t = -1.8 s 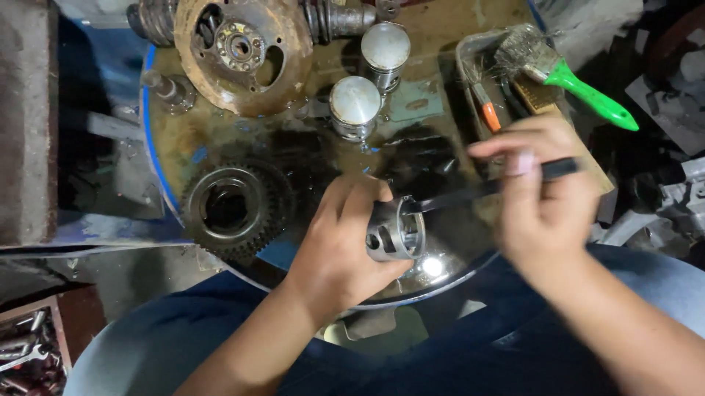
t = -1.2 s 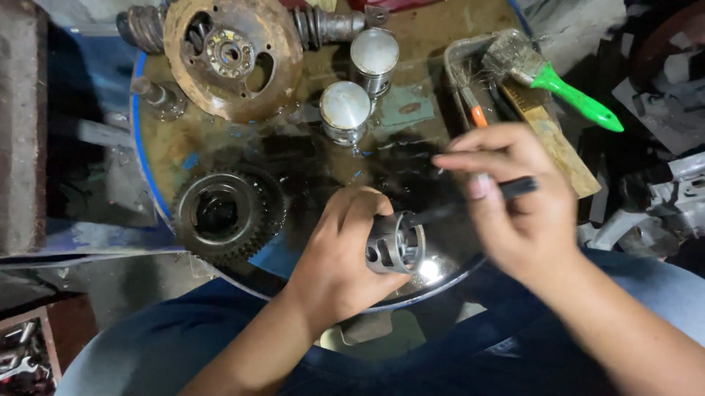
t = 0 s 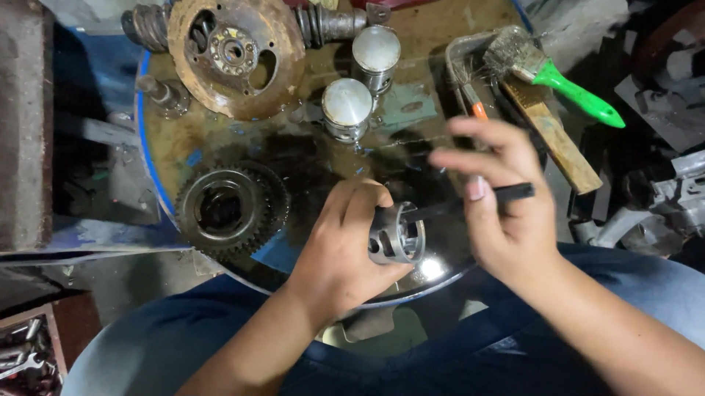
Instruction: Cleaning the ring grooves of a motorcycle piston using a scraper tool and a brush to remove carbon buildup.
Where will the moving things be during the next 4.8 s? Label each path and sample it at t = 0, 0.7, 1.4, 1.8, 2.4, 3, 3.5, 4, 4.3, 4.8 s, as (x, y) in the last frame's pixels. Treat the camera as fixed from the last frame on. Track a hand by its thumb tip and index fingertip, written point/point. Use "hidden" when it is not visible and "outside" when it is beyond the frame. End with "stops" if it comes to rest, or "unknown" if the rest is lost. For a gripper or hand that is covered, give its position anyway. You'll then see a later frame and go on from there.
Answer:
silver piston with slotted skirt: (395, 233) (395, 233) (390, 231) (385, 230) (387, 221) (385, 209) (368, 204) (379, 200) (377, 196) (357, 207)
thin black toothbrush-style brush: (454, 205) (504, 189) (473, 190) (463, 195) (510, 194) (468, 210) (431, 212) (522, 208) (543, 133) (560, 110)
left hand: (410, 254)/(386, 207) (412, 254)/(387, 205) (403, 257)/(380, 202) (395, 248)/(376, 200) (411, 231)/(386, 185) (396, 222)/(388, 171) (376, 224)/(367, 169) (394, 226)/(387, 167) (404, 223)/(389, 168) (398, 229)/(374, 178)
right hand: (478, 179)/(438, 155) (555, 148)/(506, 112) (503, 151)/(461, 131) (486, 160)/(453, 167) (572, 158)/(524, 169) (485, 206)/(473, 208) (434, 248)/(433, 226) (558, 215)/(531, 190) (637, 132)/(589, 123) (589, 89)/(573, 83)

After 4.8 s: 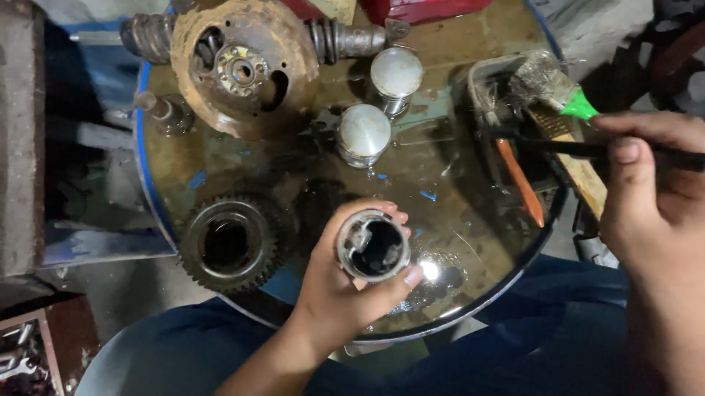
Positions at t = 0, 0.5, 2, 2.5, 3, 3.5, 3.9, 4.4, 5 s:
silver piston with slotted skirt: (373, 246) (381, 252) (408, 275) (408, 283) (407, 284) (407, 280) (413, 290) (416, 295) (428, 313)
thin black toothbrush-style brush: (595, 151) (527, 163) (472, 269) (473, 264) (470, 259) (510, 260) (633, 107) (601, 131) (439, 160)
left hand: (417, 273)/(392, 214) (423, 280)/(404, 223) (439, 290)/(421, 235) (438, 299)/(420, 248) (437, 304)/(419, 248) (445, 305)/(422, 247) (447, 318)/(429, 263) (450, 326)/(433, 264) (458, 347)/(450, 282)
right hand: (630, 133)/(610, 123) (552, 147)/(533, 156) (489, 268)/(464, 269) (491, 246)/(468, 262) (484, 251)/(458, 252) (550, 243)/(517, 249) (699, 115)/(668, 106) (618, 110)/(634, 120) (477, 156)/(460, 156)

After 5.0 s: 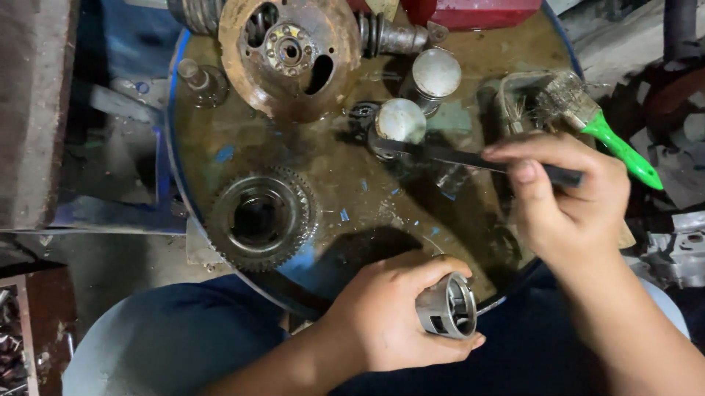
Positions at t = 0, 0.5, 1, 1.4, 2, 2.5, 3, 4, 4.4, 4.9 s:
silver piston with slotted skirt: (447, 307) (438, 310) (438, 313) (439, 313) (439, 315) (440, 316) (440, 313) (428, 279) (424, 271) (424, 274)
thin black toothbrush-style brush: (476, 161) (468, 120) (469, 100) (482, 98) (472, 96) (478, 99) (472, 130) (436, 139) (443, 140) (436, 141)
left hand: (476, 342)/(470, 279) (466, 347)/(459, 280) (466, 351)/(458, 285) (467, 351)/(459, 283) (468, 353)/(460, 286) (470, 354)/(459, 284) (469, 350)/(459, 282) (460, 309)/(448, 248) (456, 300)/(443, 239) (455, 304)/(444, 241)
right hand: (517, 159)/(495, 159) (506, 78)/(483, 107) (511, 56)/(483, 91) (530, 49)/(501, 84) (512, 52)/(483, 86) (528, 50)/(495, 86) (493, 128)/(491, 132) (456, 146)/(418, 123) (463, 148)/(435, 125) (458, 152)/(421, 123)

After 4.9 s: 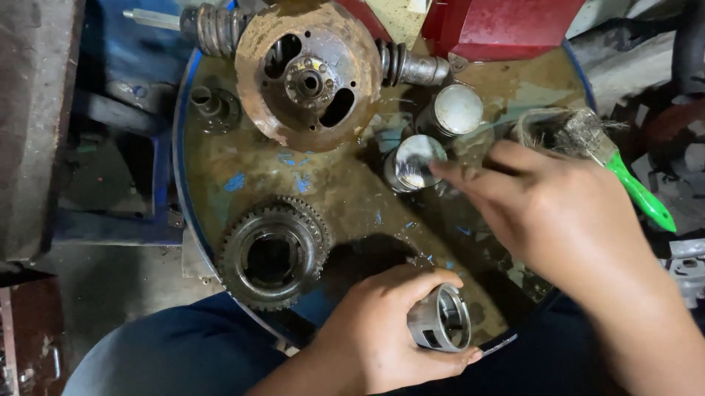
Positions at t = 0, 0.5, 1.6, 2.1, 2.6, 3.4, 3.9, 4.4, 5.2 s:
silver piston with slotted skirt: (439, 319) (439, 319) (439, 323) (440, 326) (442, 327) (441, 329) (444, 331) stops
thin black toothbrush-style brush: (454, 181) (455, 179) (455, 188) (463, 167) (484, 161) (460, 173) (474, 170) (466, 192) (463, 197)
left hand: (473, 355)/(460, 285) (473, 355)/(458, 287) (475, 362)/(460, 293) (476, 366)/(462, 295) (480, 369)/(463, 300) (478, 367)/(460, 301) (481, 373)/(468, 304) (481, 377)/(464, 307) (482, 380)/(466, 307)
right hand: (476, 193)/(440, 163) (474, 191)/(446, 162) (474, 200)/(444, 170) (479, 181)/(452, 152) (507, 178)/(487, 152) (467, 193)/(452, 168) (477, 169)/(459, 154) (465, 203)/(447, 180) (456, 207)/(445, 186)

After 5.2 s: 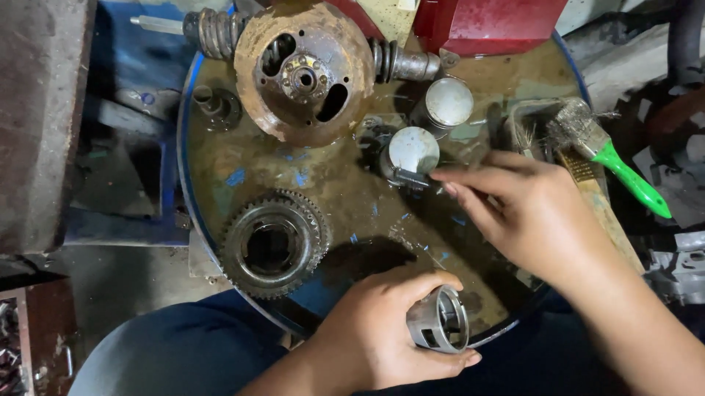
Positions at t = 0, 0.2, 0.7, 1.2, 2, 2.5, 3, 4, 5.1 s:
silver piston with slotted skirt: (438, 320) (438, 321) (440, 323) (437, 326) (437, 332) (442, 339) (432, 306) (428, 293) (442, 277)
thin black toothbrush-style brush: (454, 186) (463, 157) (460, 179) (446, 138) (465, 132) (479, 179) (651, 180) (563, 171) (561, 177)
left hand: (473, 362)/(459, 293) (472, 363)/(460, 295) (474, 364)/(459, 299) (472, 367)/(460, 298) (471, 377)/(460, 304) (475, 386)/(464, 312) (471, 344)/(454, 287) (467, 327)/(451, 274) (477, 308)/(464, 255)
right hand: (447, 196)/(436, 176) (456, 162)/(447, 150) (447, 191)/(442, 172) (443, 148)/(468, 158) (454, 136)/(454, 125) (471, 191)/(464, 171) (652, 181)/(637, 164) (563, 194)/(559, 186) (555, 206)/(551, 195)

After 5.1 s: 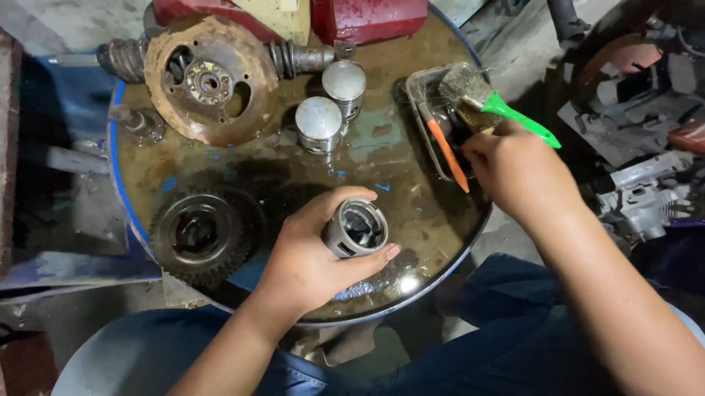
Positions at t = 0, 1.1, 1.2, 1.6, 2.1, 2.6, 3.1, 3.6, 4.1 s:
silver piston with slotted skirt: (356, 229) (361, 224) (360, 222) (358, 222) (358, 235) (351, 229) (347, 223) (348, 223) (327, 220)
thin black toothbrush-style brush: (468, 132) (470, 131) (468, 136) (470, 159) (425, 183) (379, 208) (368, 201) (366, 209) (461, 118)
left hand: (392, 251)/(371, 205) (398, 246)/(377, 202) (399, 246)/(377, 199) (389, 244)/(370, 192) (367, 256)/(364, 196) (363, 248)/(354, 191) (360, 242)/(348, 185) (360, 245)/(351, 185) (363, 221)/(332, 181)
right hand: (469, 158)/(466, 151) (472, 159)/(469, 152) (478, 155)/(475, 151) (478, 167)/(472, 156) (393, 232)/(394, 232) (393, 219)/(394, 207) (381, 213)/(387, 205) (391, 221)/(388, 221) (471, 147)/(463, 111)

